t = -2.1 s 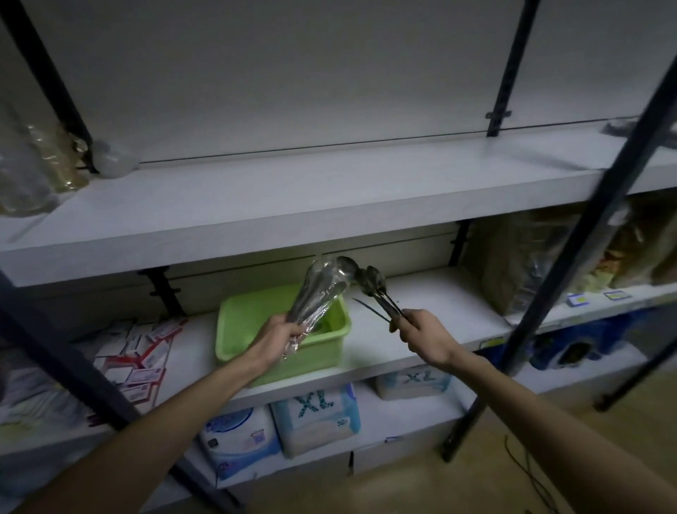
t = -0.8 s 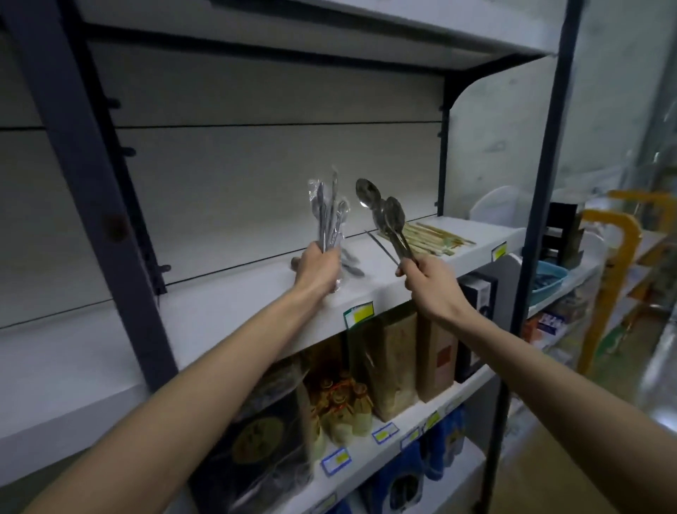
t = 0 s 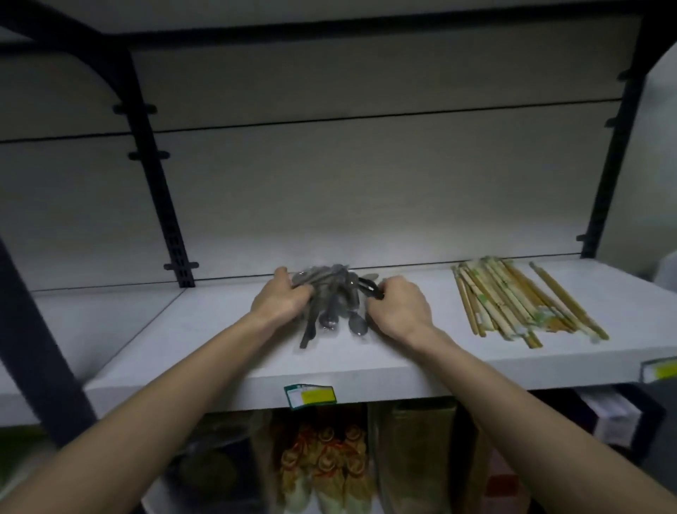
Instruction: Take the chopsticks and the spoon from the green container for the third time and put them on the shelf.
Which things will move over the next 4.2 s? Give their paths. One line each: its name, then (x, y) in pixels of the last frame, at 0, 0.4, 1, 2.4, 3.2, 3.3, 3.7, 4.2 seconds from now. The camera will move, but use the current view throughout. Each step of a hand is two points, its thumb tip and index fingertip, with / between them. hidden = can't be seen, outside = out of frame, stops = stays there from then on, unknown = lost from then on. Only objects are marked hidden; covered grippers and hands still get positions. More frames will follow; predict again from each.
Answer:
bunch of plastic-wrapped spoons: (315, 286) (310, 294) (304, 301) hidden hidden hidden hidden hidden
bunch of metal spoons: (365, 288) (360, 294) (344, 302) hidden hidden hidden hidden hidden
left hand: (312, 287)/(289, 274) (312, 287)/(294, 283) (300, 298)/(281, 276) outside outside outside outside outside
right hand: (374, 300)/(375, 307) (364, 289)/(361, 296) (343, 316)/(355, 303) outside outside outside outside outside

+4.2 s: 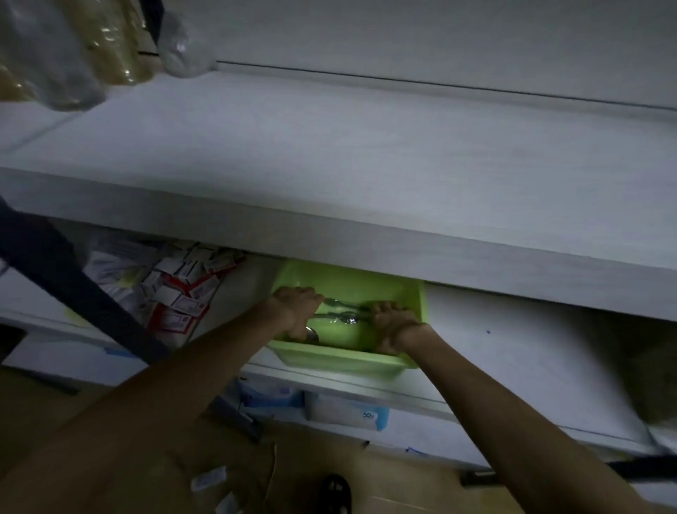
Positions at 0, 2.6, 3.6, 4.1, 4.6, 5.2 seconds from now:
bunch of brown wooden chopsticks: hidden hidden hidden hidden (323, 282) (375, 314)
bunch of shiny wrapped metal spoons: (344, 316) (347, 323) hidden hidden (356, 314) (483, 340)
right hand: (375, 342)/(374, 305) (376, 333)/(382, 327) unknown

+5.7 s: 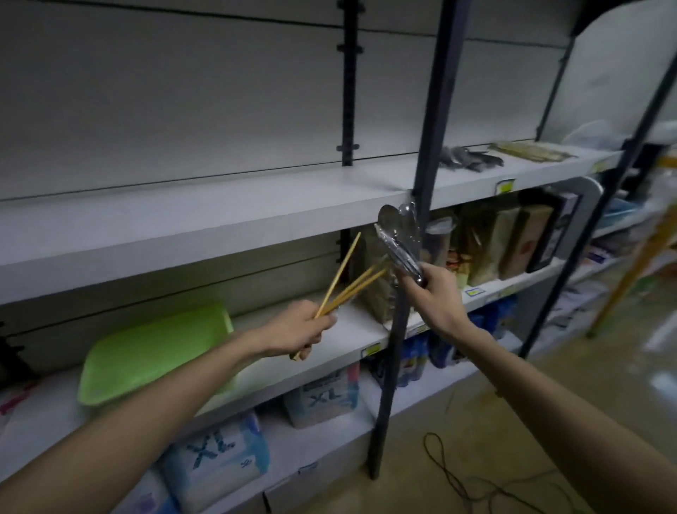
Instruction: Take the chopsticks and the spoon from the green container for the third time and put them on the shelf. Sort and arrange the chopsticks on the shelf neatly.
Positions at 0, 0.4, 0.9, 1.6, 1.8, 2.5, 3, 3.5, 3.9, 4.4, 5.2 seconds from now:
bunch of brown wooden chopsticks: (338, 297) (492, 194) (492, 145) (449, 132) (440, 134) (450, 127) (509, 121) (528, 143) (532, 153) (526, 162) hidden
bunch of shiny wrapped metal spoons: (402, 246) (551, 159) (531, 147) (481, 153) (471, 157) (478, 157) (494, 155) hidden hidden hidden hidden
left hand: (333, 316)/(316, 327) (491, 214)/(487, 230) (498, 164)/(494, 170) (449, 140)/(451, 146) (443, 144)/(444, 152) (451, 136)/(450, 145) (505, 131)/(508, 134) (533, 141)/(520, 144) (532, 138)/(525, 145) (529, 147)/(523, 149) (530, 147)/(513, 150)
right hand: (401, 270)/(412, 291) (545, 187)/(554, 211) (531, 157)/(529, 167) (472, 136)/(486, 141) (466, 140)/(474, 148) (482, 144)/(477, 152) (521, 134)/(515, 139) (535, 142)/(530, 146) (529, 140)/(527, 143) (525, 142)/(533, 145) (536, 140)/(540, 151)

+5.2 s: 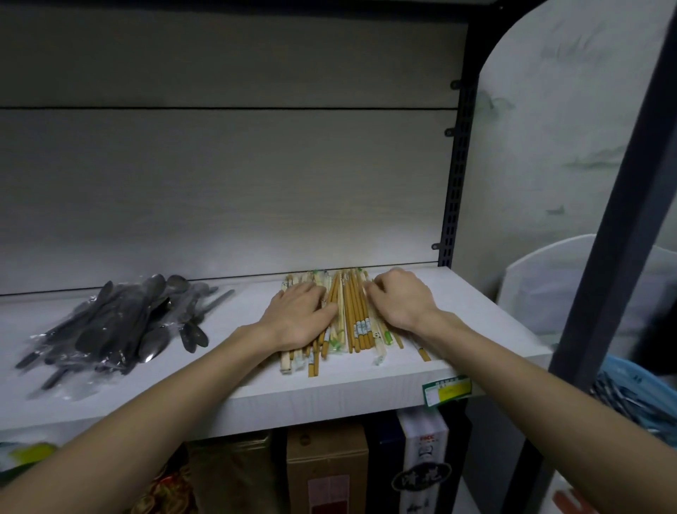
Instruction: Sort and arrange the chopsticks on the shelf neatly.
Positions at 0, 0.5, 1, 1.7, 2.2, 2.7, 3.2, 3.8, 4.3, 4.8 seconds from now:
pair of pale chopsticks in green-printed wrapper: (378, 316) (378, 316) (378, 316) (356, 311) (377, 315) (398, 298) (427, 310) (433, 315) stops
bunch of pale chopsticks in green-printed wrappers: hidden hidden hidden hidden (317, 317) (316, 322) (318, 317) (305, 322) (294, 319) (369, 276)
left hand: (332, 301)/(326, 294) (329, 296)/(313, 298) (338, 296)/(314, 304) (327, 299)/(312, 303) (335, 302)/(308, 306) (340, 301)/(315, 294) (338, 296)/(316, 290) (331, 296)/(306, 291) (332, 293)/(309, 298) (384, 250)/(372, 254)
right hand: (366, 283)/(379, 304) (361, 302)/(377, 297) (364, 299)/(378, 289) (346, 302)/(366, 298) (358, 298)/(371, 293) (393, 280)/(398, 287) (404, 286)/(419, 289) (377, 262)/(372, 267) (395, 259)/(389, 265) (430, 271)/(427, 280)

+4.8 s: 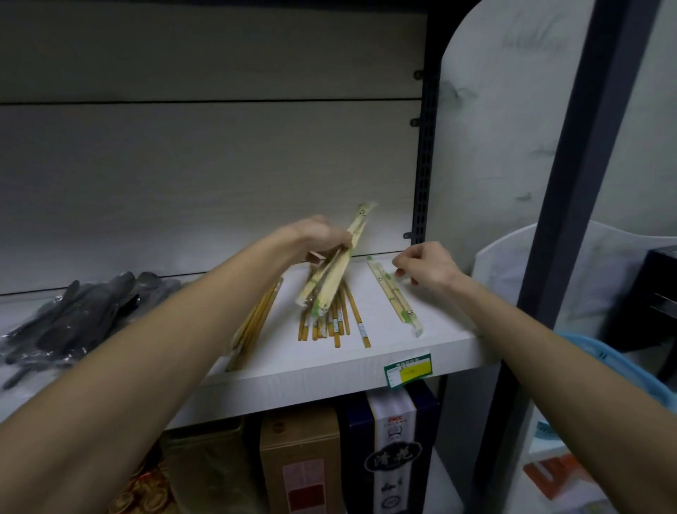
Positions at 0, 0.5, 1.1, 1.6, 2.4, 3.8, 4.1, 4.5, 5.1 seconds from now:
bunch of pale chopsticks in green-printed wrappers: (336, 265) (379, 290) (370, 298) (377, 299) (389, 294) (394, 290) stops
bunch of pale chopsticks in green-printed wrappers: hidden hidden hidden hidden hidden (274, 298) (265, 305) (270, 309) (284, 315)
left hand: (350, 239)/(340, 244) (368, 278)/(357, 275) (350, 269)/(354, 262) (350, 260)/(355, 267) (372, 277)/(378, 277) (246, 288)/(242, 289) (239, 293)/(238, 289) (239, 291)/(242, 290) (264, 293)/(240, 297)
right hand: (398, 259)/(396, 268) (386, 273)/(393, 281) (376, 282)/(370, 276) (366, 291)/(362, 279) (394, 283)/(390, 285) (259, 285)/(269, 288) (246, 290)/(264, 294) (250, 292)/(266, 290) (270, 296)/(280, 293)

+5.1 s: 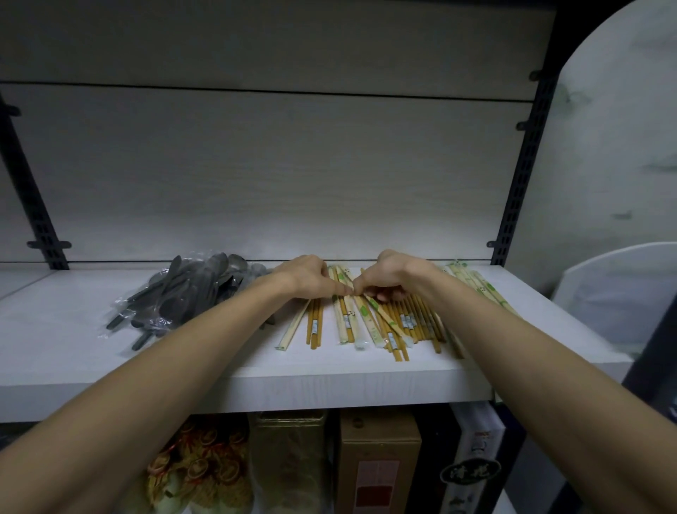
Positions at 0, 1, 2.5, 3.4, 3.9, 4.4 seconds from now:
bunch of pale chopsticks in green-printed wrappers: (372, 313) (376, 307) (351, 306) (427, 272) (521, 292) (531, 305)
small bunch of pale chopsticks in green-printed wrappers: (296, 321) (311, 311) (281, 303) (363, 288) (475, 297) (476, 310)
left hand: (352, 288)/(324, 289) (337, 283)/(319, 289) (293, 281)/(293, 273) (365, 272)/(365, 267) (444, 276)/(446, 270) (446, 274)/(433, 261)
right hand: (358, 292)/(371, 290) (343, 290)/(366, 285) (325, 296)/(342, 285) (416, 263)/(424, 264) (508, 280)/(514, 282) (514, 288)/(520, 291)

